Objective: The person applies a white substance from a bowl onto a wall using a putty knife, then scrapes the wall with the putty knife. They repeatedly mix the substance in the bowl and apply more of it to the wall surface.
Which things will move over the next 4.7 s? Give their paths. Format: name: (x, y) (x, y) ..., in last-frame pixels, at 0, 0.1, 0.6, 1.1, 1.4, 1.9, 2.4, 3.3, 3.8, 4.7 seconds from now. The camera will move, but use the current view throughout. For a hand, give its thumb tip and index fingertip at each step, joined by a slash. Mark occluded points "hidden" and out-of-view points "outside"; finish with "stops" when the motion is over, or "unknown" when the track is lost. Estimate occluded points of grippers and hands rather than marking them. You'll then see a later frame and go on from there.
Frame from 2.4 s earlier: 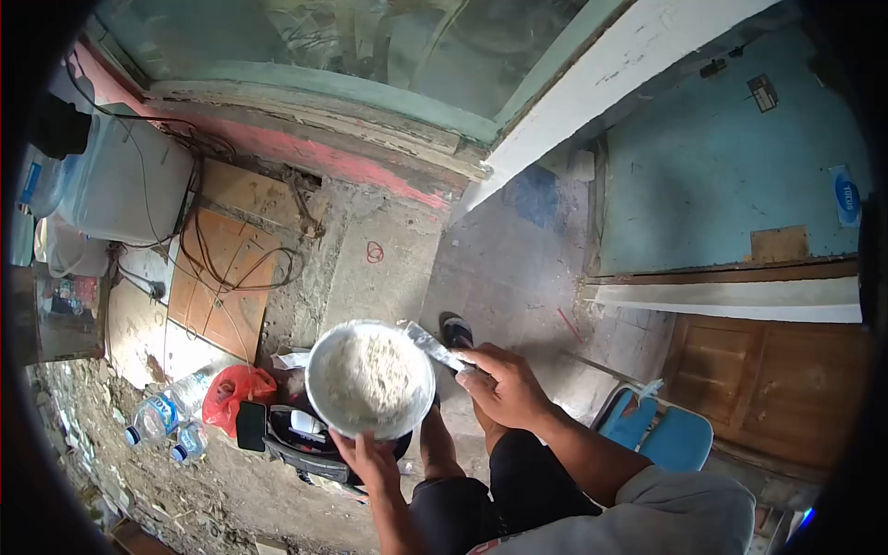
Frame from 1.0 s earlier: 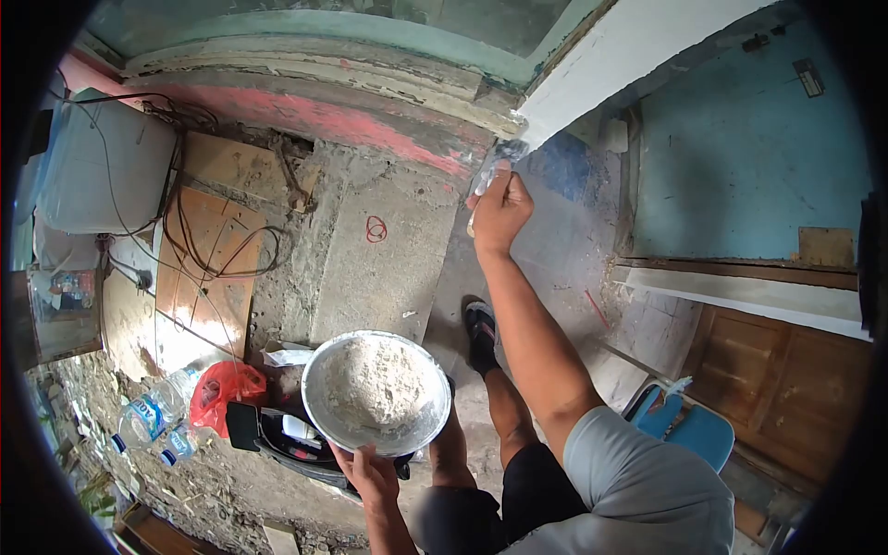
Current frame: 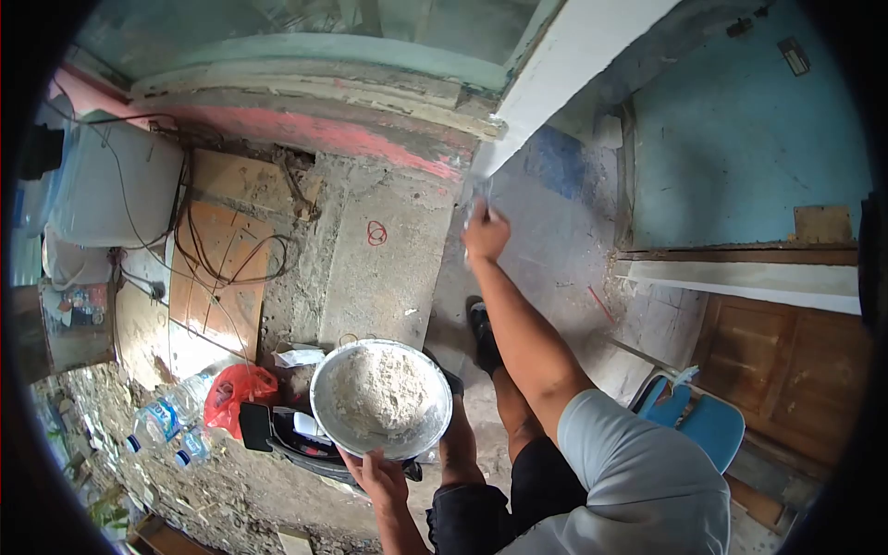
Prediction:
round gray bowl of white putty: (380, 400) (379, 401) (361, 398) (412, 399) (490, 378) (576, 343) (578, 347) (679, 312) (713, 245) (615, 187)
metal putty knife: (476, 208) (480, 265) (473, 309) (508, 380) (562, 381) (608, 373) (621, 374) (660, 398) (689, 372) (632, 279)
left hand: (378, 452)/(342, 423) (374, 454)/(340, 425) (370, 454)/(358, 447) (427, 452)/(399, 419) (508, 431)/(477, 399) (581, 394)/(554, 365) (586, 399)/(563, 371) (647, 395)/(661, 376) (699, 289)/(712, 267) (604, 192)/(601, 180)
right hand: (481, 201)/(472, 223) (482, 251)/(474, 275) (469, 315)/(462, 316) (506, 378)/(501, 380) (559, 385)/(554, 385) (613, 379)/(607, 376) (632, 382)/(621, 381) (658, 404)/(652, 402) (687, 367)/(683, 365) (628, 273)/(637, 275)

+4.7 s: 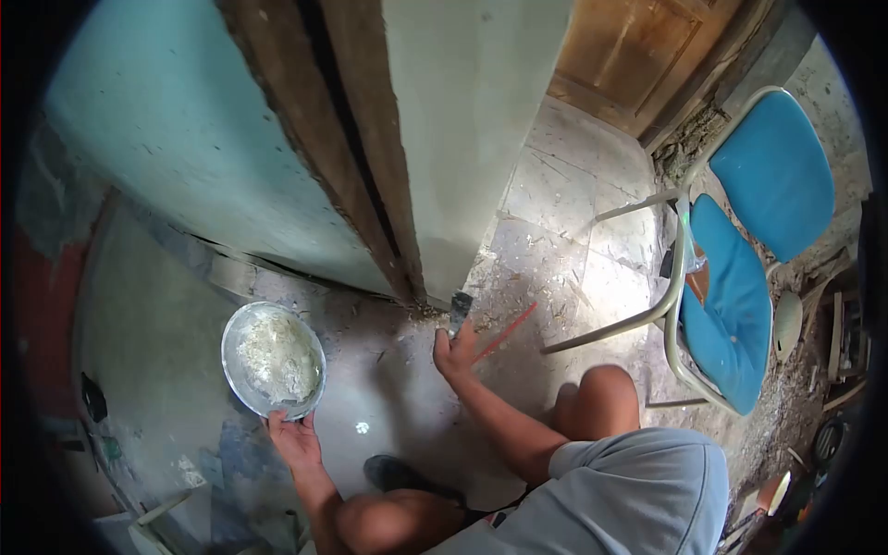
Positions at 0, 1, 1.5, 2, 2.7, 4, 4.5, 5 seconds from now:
round gray bowl of white putty: (273, 361) (337, 377) (354, 371) (367, 370) (365, 369) (409, 350) (400, 353) (391, 350)
metal putty knife: (457, 319) (457, 312) (379, 357) (382, 363) (406, 374) (496, 293) (517, 265) (542, 230)
left hand: (280, 411)/(266, 390) (334, 422)/(313, 399) (350, 415)/(330, 396) (365, 411)/(342, 394) (369, 411)/(341, 395) (387, 404)/(369, 366) (381, 406)/(362, 369) (377, 406)/(354, 373)
right hand: (443, 330)/(450, 303) (443, 323)/(456, 289) (393, 379)/(395, 355) (385, 361)/(397, 353) (408, 368)/(424, 369) (525, 321)/(518, 308) (540, 292)/(536, 276) (558, 265)/(558, 249)

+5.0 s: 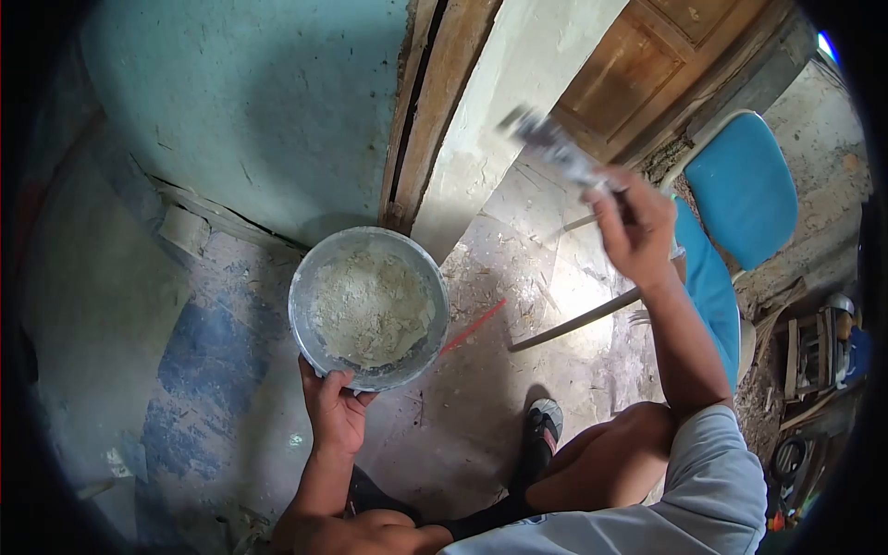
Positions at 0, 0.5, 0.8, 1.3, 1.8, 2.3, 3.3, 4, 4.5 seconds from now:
round gray bowl of white putty: (369, 308) (372, 310) (371, 310) (368, 309) (332, 307) (307, 309) (312, 319) (305, 317) (304, 318)
metal putty knife: (572, 161) (567, 164) (519, 191) (552, 156) (523, 210) (503, 194) (451, 237) (425, 256) (420, 268)
left hand: (347, 374)/(319, 335) (348, 375)/(321, 335) (348, 376)/(321, 335) (347, 376)/(320, 338) (320, 375)/(293, 338) (294, 376)/(267, 343) (296, 386)/(268, 350) (292, 387)/(262, 352) (292, 386)/(261, 352)
right hand: (585, 197)/(585, 182) (588, 197)/(590, 181) (543, 219)/(538, 200) (572, 194)/(566, 169) (523, 229)/(523, 224) (499, 202)/(494, 209) (445, 251)/(449, 258) (428, 253)/(437, 262) (419, 261)/(426, 274)

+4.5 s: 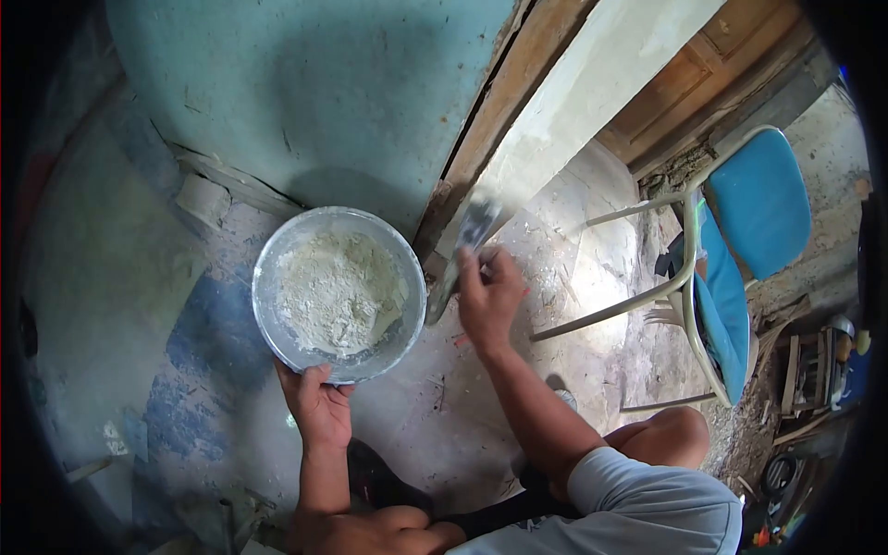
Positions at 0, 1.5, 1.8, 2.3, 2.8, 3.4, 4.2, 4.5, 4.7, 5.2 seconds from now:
round gray bowl of white putty: (339, 296) (322, 296) (314, 300) (316, 301) (330, 301) (342, 295) (351, 297) stops
metal putty knife: (465, 250) (461, 240) (491, 231) (484, 260) (471, 277) (555, 190) (484, 271) (529, 208) (533, 213) (544, 214)
left hand: (323, 367)/(288, 331) (307, 372)/(276, 337) (306, 375)/(271, 341) (305, 374)/(271, 339) (317, 371)/(283, 335) (329, 367)/(291, 329) (331, 369)/(296, 328) (337, 369)/(298, 328) stops
right hand: (465, 243)/(470, 257) (461, 236)/(463, 252) (485, 232)/(483, 244) (480, 263)/(481, 252) (469, 274)/(475, 265) (550, 195)/(546, 179) (489, 260)/(483, 259) (527, 216)/(529, 220) (532, 217)/(536, 227) (544, 225)/(553, 233)

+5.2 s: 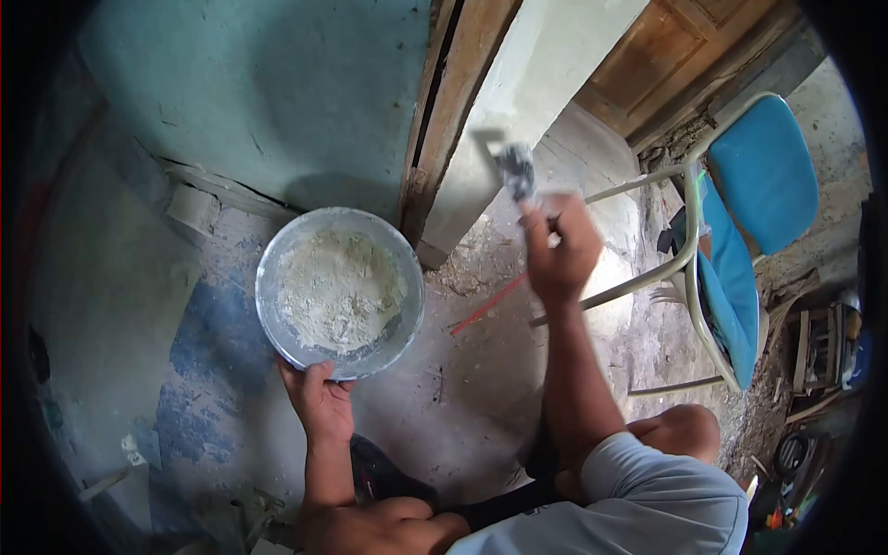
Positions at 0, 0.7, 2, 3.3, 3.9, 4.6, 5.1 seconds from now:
metal putty knife: (524, 194) (514, 221) (509, 206) (480, 233) (532, 188) (609, 95) (422, 281)
right hand: (525, 207)/(535, 215) (514, 223)/(534, 182) (510, 198)/(517, 165) (476, 230)/(487, 200) (555, 203)/(551, 186) (609, 136)/(603, 115) (443, 296)/(422, 275)

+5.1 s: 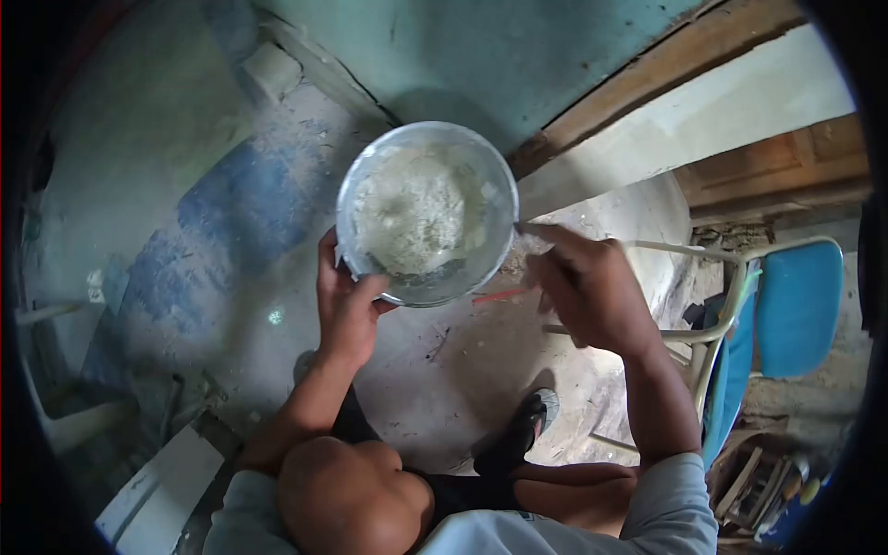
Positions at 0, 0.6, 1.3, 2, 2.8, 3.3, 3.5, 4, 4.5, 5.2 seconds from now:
metal putty knife: (527, 236) (468, 270) (446, 291) (552, 262) (643, 226) (634, 219) (663, 197) (686, 191) (697, 187) (698, 180)
right hand: (542, 260)/(528, 231) (476, 267)/(472, 274) (463, 298)/(451, 292) (581, 288)/(562, 250) (651, 242)/(657, 240) (647, 238)/(653, 237) (670, 216)/(675, 218) (687, 211)/(691, 210) (700, 204)/(700, 206) (699, 201)/(699, 200)

